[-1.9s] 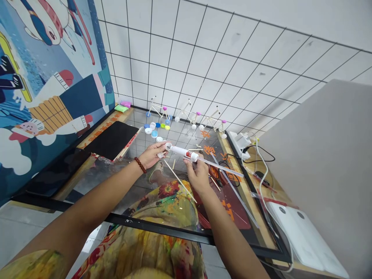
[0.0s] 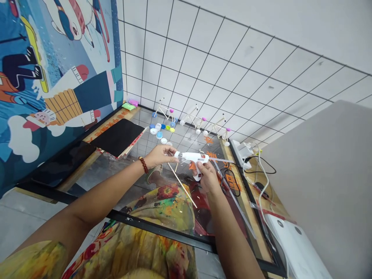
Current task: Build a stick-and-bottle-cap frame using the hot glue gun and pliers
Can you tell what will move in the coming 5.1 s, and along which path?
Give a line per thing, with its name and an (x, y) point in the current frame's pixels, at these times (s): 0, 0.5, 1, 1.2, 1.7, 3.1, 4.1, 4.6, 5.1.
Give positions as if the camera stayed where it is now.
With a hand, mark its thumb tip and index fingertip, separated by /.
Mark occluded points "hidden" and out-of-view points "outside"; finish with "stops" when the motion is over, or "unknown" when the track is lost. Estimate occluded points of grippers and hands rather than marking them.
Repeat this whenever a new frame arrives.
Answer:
white hot glue gun: (196, 158) (203, 156) (197, 159) (195, 159) (201, 156) (239, 165) (233, 167) stops
white bottle cap with short stick: (177, 155) (173, 151) (173, 153) (171, 151) (165, 148) (165, 146) (158, 139) (167, 143) (169, 146)
white bottle cap: (165, 154) (165, 154) (165, 154) (165, 154) (165, 154) (165, 154) (165, 154) (177, 146) (174, 148)
left hand: (180, 163)/(178, 156) (174, 154)/(173, 151) (171, 155)/(172, 153) (170, 155)/(170, 153) (167, 152)/(164, 151) (165, 145)/(162, 142) (160, 137)/(157, 135) (167, 145)/(166, 139) (172, 152)/(170, 143)
right hand: (197, 161)/(196, 159) (202, 161)/(204, 158) (196, 164)/(198, 160) (195, 165)/(196, 160) (201, 160)/(203, 157) (234, 167)/(236, 166) (163, 157)/(167, 147) (178, 148)/(177, 147) (176, 151)/(174, 148)

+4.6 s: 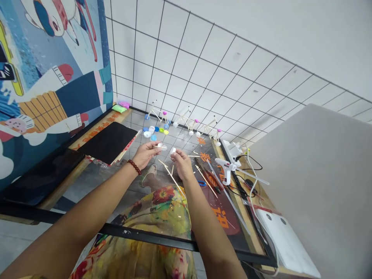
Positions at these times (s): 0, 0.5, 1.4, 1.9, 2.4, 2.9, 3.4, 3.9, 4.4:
white bottle cap with short stick: (163, 147) (165, 151) (167, 154) (167, 153) (167, 152) (165, 151) (168, 156) (170, 164) (171, 165)
white bottle cap: (173, 150) (171, 153) (171, 155) (170, 155) (167, 154) (165, 153) (168, 158) (170, 167) (171, 167)
left hand: (163, 149)/(162, 143) (168, 157)/(165, 147) (169, 159)/(167, 151) (169, 159)/(167, 151) (169, 156)/(168, 149) (167, 157)/(165, 145) (167, 163)/(168, 153) (167, 169)/(173, 166) (168, 169)/(174, 166)
right hand: (174, 152)/(172, 151) (172, 156)/(170, 153) (172, 157)/(171, 153) (170, 158)/(170, 152) (167, 157)/(169, 152) (170, 157)/(172, 149) (171, 157)/(169, 151) (170, 157)/(172, 158) (170, 158)/(171, 159)

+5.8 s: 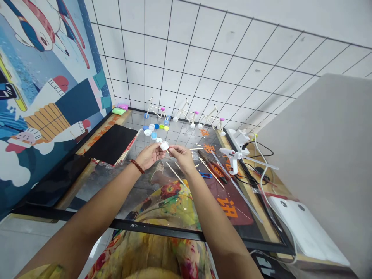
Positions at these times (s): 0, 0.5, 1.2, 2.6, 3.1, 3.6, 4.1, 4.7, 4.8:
white bottle cap with short stick: (164, 145) (166, 148) (167, 149) (168, 150) stops
white bottle cap: (165, 147) (166, 152) (167, 152) (169, 152) stops
left hand: (162, 143)/(166, 145) (165, 144)/(166, 147) (169, 152)/(168, 147) (169, 153)/(168, 148) (171, 153)/(171, 147) (171, 156)/(170, 145) (168, 153)/(174, 149) (167, 153)/(172, 145) (167, 154)/(173, 144)
right hand: (168, 149)/(167, 146) (167, 154)/(165, 146) (167, 154)/(166, 148) (168, 155)/(168, 148) (169, 154)/(169, 147) (170, 153)/(170, 147) (171, 154)/(173, 149) (173, 153)/(172, 156) (173, 152)/(173, 157)

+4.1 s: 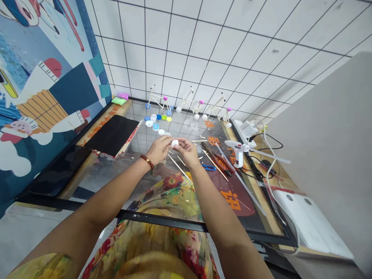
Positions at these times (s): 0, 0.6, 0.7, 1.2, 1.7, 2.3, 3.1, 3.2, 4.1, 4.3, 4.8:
white bottle cap with short stick: (174, 143) (173, 141) (172, 142) (165, 141) (169, 145) (167, 145) (167, 145) (167, 145) (168, 147) stops
white bottle cap: (176, 144) (174, 142) (174, 144) (166, 143) (171, 146) (171, 146) (169, 146) (169, 147) (171, 147) stops
left hand: (171, 145)/(177, 141) (169, 145)/(175, 136) (169, 146)/(175, 136) (168, 144)/(170, 138) (171, 148)/(174, 142) (174, 150)/(172, 142) (173, 146)/(171, 140) (174, 146)/(171, 142) (171, 152)/(172, 144) (172, 153)/(173, 144) (170, 149)/(174, 142)
right hand: (174, 146)/(176, 140) (175, 145)/(175, 148) (176, 144)/(175, 149) (170, 146)/(172, 146) (174, 145)/(173, 150) (174, 148)/(171, 152) (175, 150)/(171, 152) (174, 151)/(170, 152) (175, 148)/(171, 149) (175, 149)/(170, 149) (175, 147)/(174, 150)

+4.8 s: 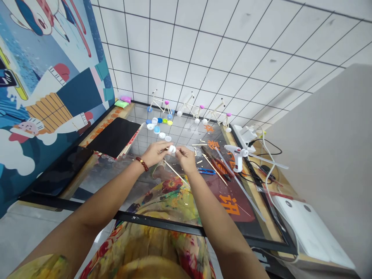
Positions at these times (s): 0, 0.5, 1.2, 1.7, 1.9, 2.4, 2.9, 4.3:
left hand: (170, 153)/(175, 145) (169, 152)/(177, 144) (174, 148)/(175, 144) (173, 148)/(173, 144) (173, 147)/(172, 147) (171, 144)/(170, 146) (170, 145)/(173, 146) (170, 154)/(170, 146)
right hand: (176, 150)/(174, 154) (174, 152)/(172, 157) (176, 149)/(175, 143) (171, 152)/(172, 143) (170, 153)/(172, 148) (169, 152)/(171, 147) (167, 154)/(170, 150) (173, 150)/(171, 150)

